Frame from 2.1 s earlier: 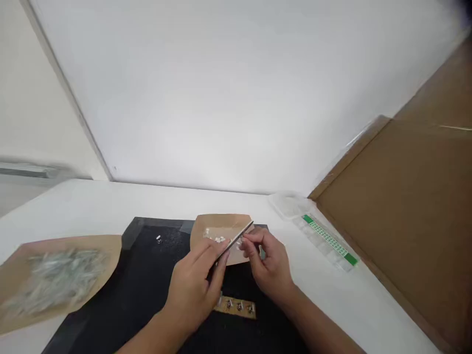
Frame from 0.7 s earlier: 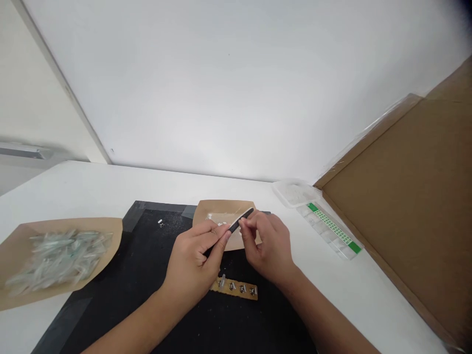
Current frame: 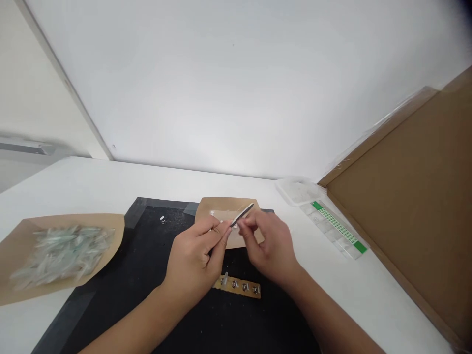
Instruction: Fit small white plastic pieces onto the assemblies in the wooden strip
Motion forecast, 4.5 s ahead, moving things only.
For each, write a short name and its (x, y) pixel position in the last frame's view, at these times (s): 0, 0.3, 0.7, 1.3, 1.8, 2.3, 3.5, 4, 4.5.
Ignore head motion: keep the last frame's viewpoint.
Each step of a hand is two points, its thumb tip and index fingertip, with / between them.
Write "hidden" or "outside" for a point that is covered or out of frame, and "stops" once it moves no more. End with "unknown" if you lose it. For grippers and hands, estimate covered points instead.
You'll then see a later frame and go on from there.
clear artificial nail tip: (238, 223) (241, 216) (238, 220) (241, 225) (238, 228) (238, 228) (245, 234) (239, 234) (246, 227)
left hand: (228, 231)/(236, 233) (225, 232)/(233, 230) (225, 231)/(233, 232) (222, 226)/(231, 214) (228, 233)/(240, 221) (229, 230)/(239, 222) (235, 235)/(241, 233) (235, 233)/(240, 234) (230, 228)/(237, 230)
right hand: (242, 222)/(246, 233) (242, 220)/(245, 231) (241, 221)/(243, 232) (242, 221)/(247, 225) (240, 221)/(240, 228) (243, 224)/(248, 229) (241, 236)/(245, 229) (244, 234)/(240, 233) (251, 229)/(249, 230)

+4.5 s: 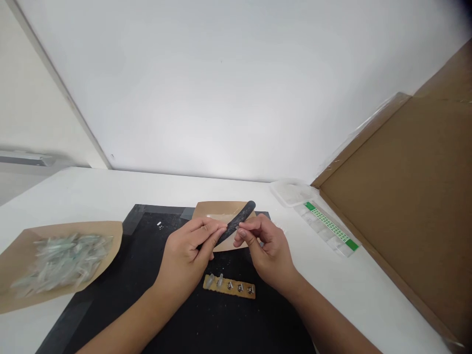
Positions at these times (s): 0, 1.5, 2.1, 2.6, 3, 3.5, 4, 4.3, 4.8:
clear artificial nail tip: (238, 228) (233, 229) (229, 227) (236, 222) (236, 226) (238, 220) (236, 219) (234, 220) (243, 218)
left hand: (223, 229)/(230, 231) (225, 237)/(237, 231) (223, 236)/(235, 228) (225, 239)/(235, 229) (225, 238)/(236, 229) (223, 239)/(236, 226) (222, 237)/(234, 225) (222, 236)/(234, 225) (221, 233)/(233, 222)
right hand: (243, 230)/(240, 231) (238, 230)/(237, 241) (238, 225)/(235, 237) (239, 222)/(241, 228) (239, 226)/(241, 231) (241, 223)/(240, 231) (237, 224)/(237, 234) (236, 225)/(236, 234) (244, 219)/(246, 219)

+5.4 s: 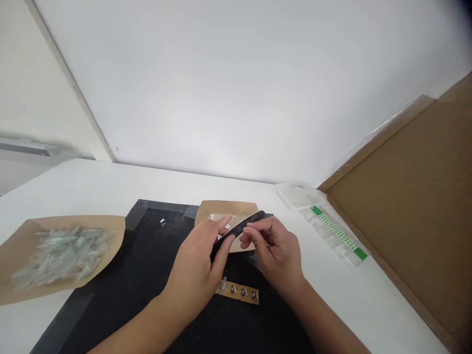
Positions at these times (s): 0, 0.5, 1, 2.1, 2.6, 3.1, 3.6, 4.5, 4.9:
black curved nail file: (235, 232) (234, 229) (235, 231) (225, 232) (224, 232) (226, 232) (228, 230) stops
clear artificial nail tip: (244, 227) (243, 228) (245, 225) (233, 228) (231, 230) (234, 231) (241, 219) (228, 231) (238, 223)
left hand: (229, 238)/(235, 220) (229, 237)/(240, 223) (233, 238)/(242, 226) (225, 234)/(232, 241) (224, 234)/(231, 243) (225, 234)/(231, 246) (225, 233)/(232, 240) (226, 231)/(230, 248) (227, 233)/(236, 241)
right hand: (249, 228)/(249, 231) (250, 229)/(247, 227) (246, 231)/(245, 230) (238, 228)/(240, 237) (237, 228)/(241, 240) (237, 229)/(242, 240) (240, 224)/(244, 236) (236, 227)/(243, 244) (240, 227)/(247, 243)

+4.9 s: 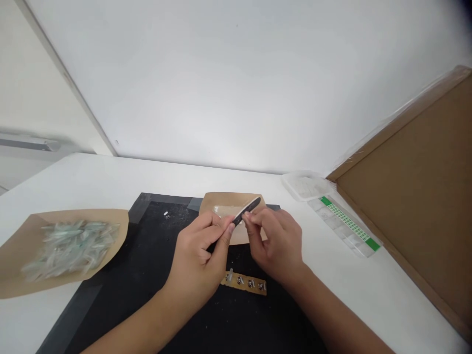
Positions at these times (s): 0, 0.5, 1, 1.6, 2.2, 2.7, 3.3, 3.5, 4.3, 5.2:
black curved nail file: (234, 222) (235, 221) (238, 222) (232, 222) (239, 228) (240, 229) (237, 224) (238, 225) (235, 222) (177, 216)
clear artificial nail tip: (244, 215) (243, 221) (250, 221) (256, 221) (258, 224) (251, 223) (245, 220) (241, 226) (242, 220) (261, 222)
left hand: (232, 226)/(242, 234) (230, 228)/(246, 220) (230, 232)/(247, 221) (232, 227)/(242, 214) (240, 235)/(244, 220) (238, 233)/(248, 223) (234, 229)/(244, 222) (233, 229)/(243, 224) (228, 226)/(238, 219) (192, 199)/(190, 204)
right hand: (245, 219)/(253, 236) (247, 223)/(251, 234) (251, 220)/(255, 227) (258, 217)/(261, 228) (260, 224)/(264, 232) (254, 224)/(259, 241) (250, 223)/(255, 236) (246, 224)/(252, 237) (247, 222)/(252, 234) (266, 222)/(268, 227)

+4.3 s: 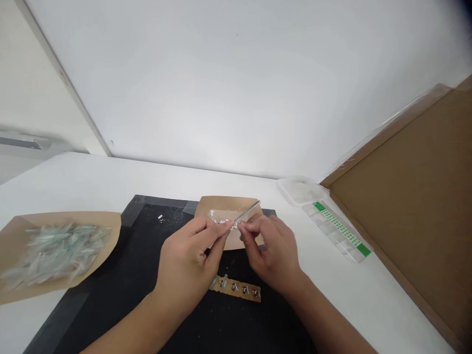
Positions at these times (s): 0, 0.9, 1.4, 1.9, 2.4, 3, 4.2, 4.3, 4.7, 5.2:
black curved nail file: (231, 226) (172, 219) (169, 226) stops
clear artificial nail tip: (238, 224) (257, 227) (241, 246) (238, 243) (246, 244) (244, 250) (249, 274) (247, 281) (240, 289) (237, 287)
left hand: (224, 230)/(234, 223) (188, 202)/(186, 206) (234, 231)/(242, 232) (237, 234)/(240, 236) (244, 243)/(239, 233) (246, 248)/(240, 239) (243, 242)/(239, 253) (240, 236)/(236, 250) (224, 235)/(227, 251) (216, 238)/(228, 255)
right hand: (242, 226)/(248, 239) (262, 227)/(263, 232) (245, 245)/(258, 258) (245, 244)/(260, 264) (250, 243)/(259, 258) (240, 254)/(257, 264) (245, 290)/(248, 269) (244, 298)/(245, 273) (237, 301)/(240, 281) (235, 300)/(239, 280)

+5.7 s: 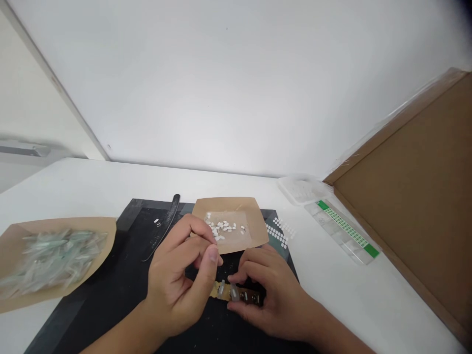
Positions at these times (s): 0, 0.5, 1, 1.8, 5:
right hand: (231, 302)/(239, 286) (233, 310)/(229, 284) (233, 305)/(238, 303) (231, 295)/(245, 311) (48, 259)/(49, 247)

